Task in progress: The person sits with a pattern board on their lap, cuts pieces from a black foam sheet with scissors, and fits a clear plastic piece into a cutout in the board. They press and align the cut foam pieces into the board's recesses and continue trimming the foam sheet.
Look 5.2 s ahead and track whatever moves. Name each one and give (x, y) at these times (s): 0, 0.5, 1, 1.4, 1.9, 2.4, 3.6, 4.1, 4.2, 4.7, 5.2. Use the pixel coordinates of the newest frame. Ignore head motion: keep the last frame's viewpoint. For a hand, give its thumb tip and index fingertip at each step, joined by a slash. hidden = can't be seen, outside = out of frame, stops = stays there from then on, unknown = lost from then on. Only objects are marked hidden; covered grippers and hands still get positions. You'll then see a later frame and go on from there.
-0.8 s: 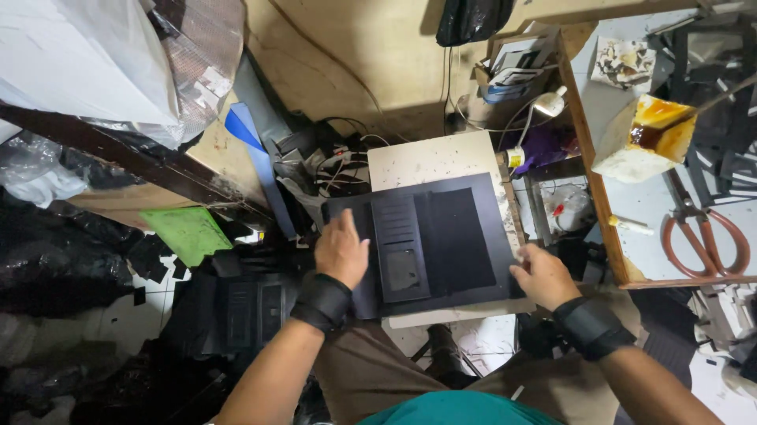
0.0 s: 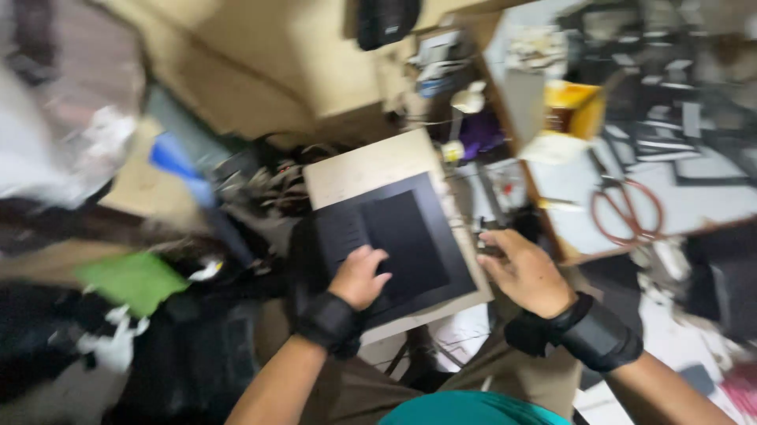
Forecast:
red-handled metal scissors: (616, 189) (634, 238) (648, 277) (488, 290) (463, 292) (461, 289) (454, 296) (460, 293) (460, 294) (461, 293) (455, 295)
left hand: (386, 277)/(385, 259) (399, 297)/(393, 288) (401, 296)/(402, 285) (398, 292)/(401, 283) (405, 284)/(401, 286) (402, 281)/(399, 286) (397, 279)/(393, 283) (402, 293)/(398, 279) (400, 290)/(396, 286) (401, 294)/(394, 278) (396, 280)/(394, 284)

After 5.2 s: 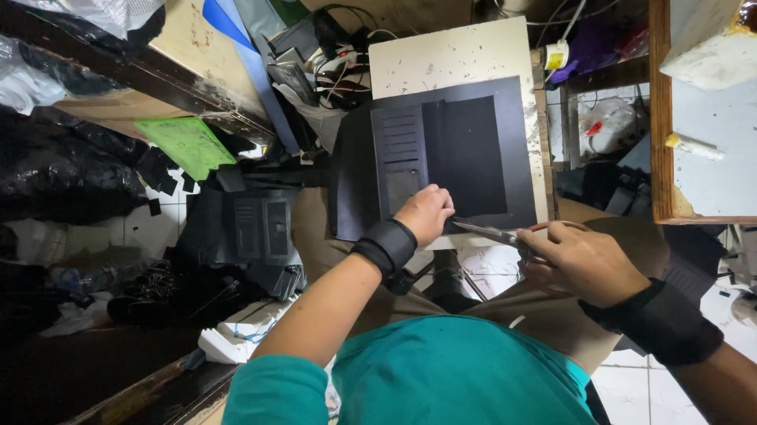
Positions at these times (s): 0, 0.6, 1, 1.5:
red-handled metal scissors: (518, 240) (539, 228) (539, 233) (528, 244)
left hand: (452, 209)/(448, 213) (453, 224)/(449, 211) (440, 251)/(433, 254) (446, 227)/(443, 215)
right hand: (527, 273)/(520, 233) (550, 267)/(545, 220) (549, 266)/(541, 223) (539, 277)/(531, 237)

